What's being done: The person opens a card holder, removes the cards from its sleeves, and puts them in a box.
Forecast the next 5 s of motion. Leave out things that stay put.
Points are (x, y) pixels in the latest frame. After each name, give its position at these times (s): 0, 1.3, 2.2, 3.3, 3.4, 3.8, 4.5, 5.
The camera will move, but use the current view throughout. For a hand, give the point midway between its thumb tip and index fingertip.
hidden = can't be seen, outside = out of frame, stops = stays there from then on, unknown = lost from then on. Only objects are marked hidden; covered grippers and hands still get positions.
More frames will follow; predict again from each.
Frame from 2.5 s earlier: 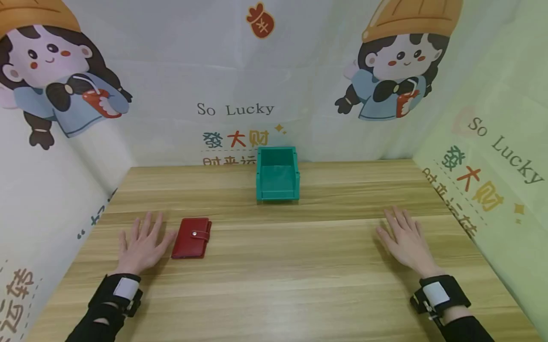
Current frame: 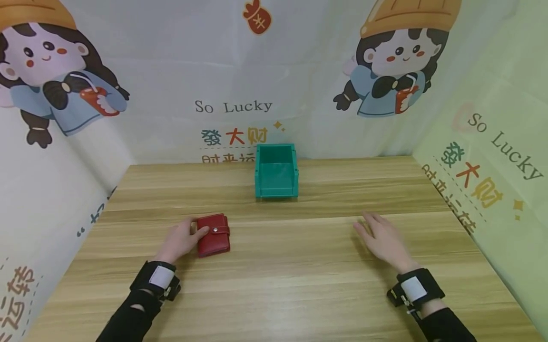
red card holder: (213, 235) (268, 236) (288, 230) (295, 238) stops
left hand: (202, 220) (252, 221) (271, 216) (280, 225) stops
right hand: (345, 214) (264, 225) (280, 220) (290, 229) (290, 229) (293, 231) (299, 230) (318, 233)

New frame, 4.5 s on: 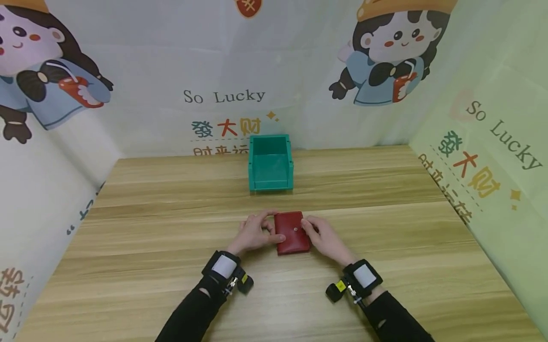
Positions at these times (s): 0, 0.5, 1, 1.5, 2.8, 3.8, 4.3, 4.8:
red card holder: (292, 233) (292, 233) (292, 233) (292, 234) (291, 232) (288, 235) (276, 236) (272, 239)
left hand: (275, 221) (275, 221) (275, 220) (276, 221) (278, 212) (276, 207) (252, 217) (245, 216)
right hand: (294, 224) (313, 227) (313, 226) (306, 223) (293, 221) (291, 229) (290, 230) (285, 221)

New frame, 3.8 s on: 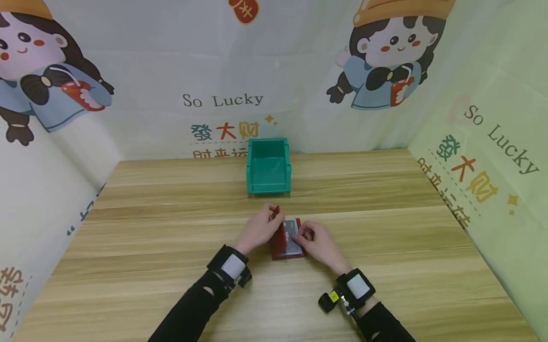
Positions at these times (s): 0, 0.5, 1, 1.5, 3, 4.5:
red card holder: (285, 237) (273, 238) (270, 241) (271, 243) (273, 247) (272, 248)
left hand: (273, 209) (250, 220) (242, 218) (252, 228) (264, 231) (265, 234)
right hand: (288, 232) (287, 233) (282, 223) (281, 223) unknown

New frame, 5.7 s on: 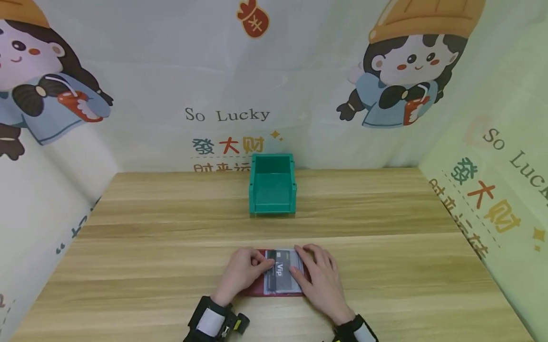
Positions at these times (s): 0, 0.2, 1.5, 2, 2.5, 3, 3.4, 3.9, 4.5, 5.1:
black VIP card: (279, 270) (274, 269) (272, 192) (277, 188) (277, 188) (282, 190) (282, 191) stops
left hand: (264, 258) (261, 256) (260, 188) (264, 184) (266, 184) (271, 186) (272, 189) (271, 194) (269, 234) (267, 263)

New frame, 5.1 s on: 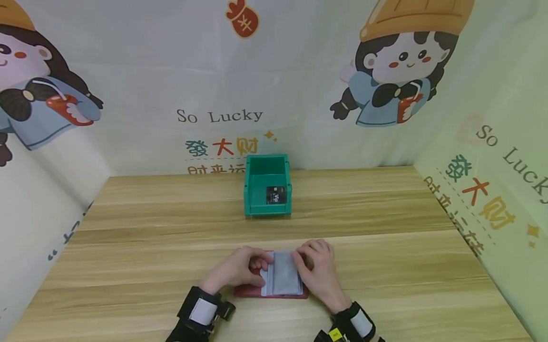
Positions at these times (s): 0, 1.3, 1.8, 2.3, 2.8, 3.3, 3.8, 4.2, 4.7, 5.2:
red card holder: (271, 275) (281, 268) stops
left hand: (263, 265) (262, 249) (253, 240) (268, 254) (269, 254) stops
right hand: (286, 249) (277, 257) (288, 245) stops

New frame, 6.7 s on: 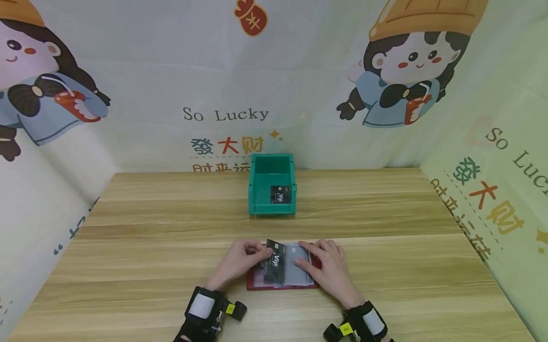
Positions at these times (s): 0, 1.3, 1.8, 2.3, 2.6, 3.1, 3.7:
black VIP card: (275, 261) (271, 195) (280, 186) (283, 189) (283, 191) (282, 192) (282, 195)
left hand: (263, 249) (258, 190) (267, 183) (270, 187) (273, 189) stops

